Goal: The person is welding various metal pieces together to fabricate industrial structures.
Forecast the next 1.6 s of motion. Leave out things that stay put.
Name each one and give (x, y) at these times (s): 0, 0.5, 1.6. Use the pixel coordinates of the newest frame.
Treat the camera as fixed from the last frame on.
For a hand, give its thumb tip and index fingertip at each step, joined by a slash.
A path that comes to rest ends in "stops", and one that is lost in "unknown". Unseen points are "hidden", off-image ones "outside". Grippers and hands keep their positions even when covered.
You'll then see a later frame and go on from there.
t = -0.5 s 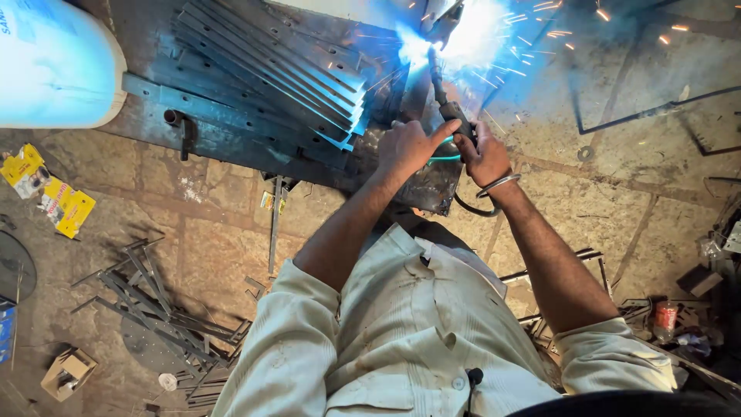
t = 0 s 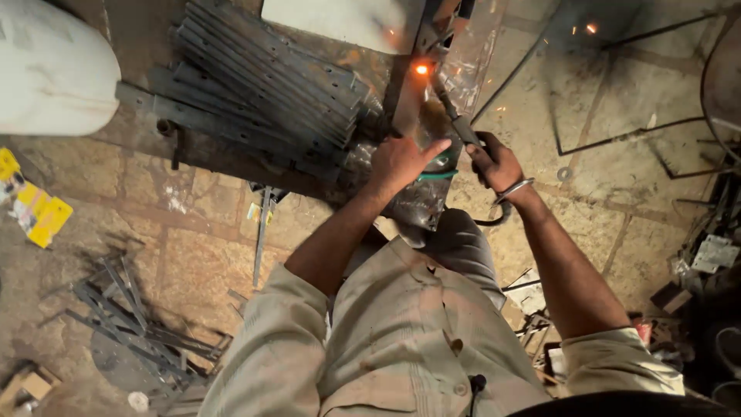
black MIG welding torch: (465, 131) (523, 113) (519, 78)
left hand: (446, 144)/(410, 154) (471, 138)/(427, 148) (525, 85)/(504, 125)
right hand: (471, 146)/(473, 137) (533, 129)/(526, 132) (535, 75)/(523, 91)

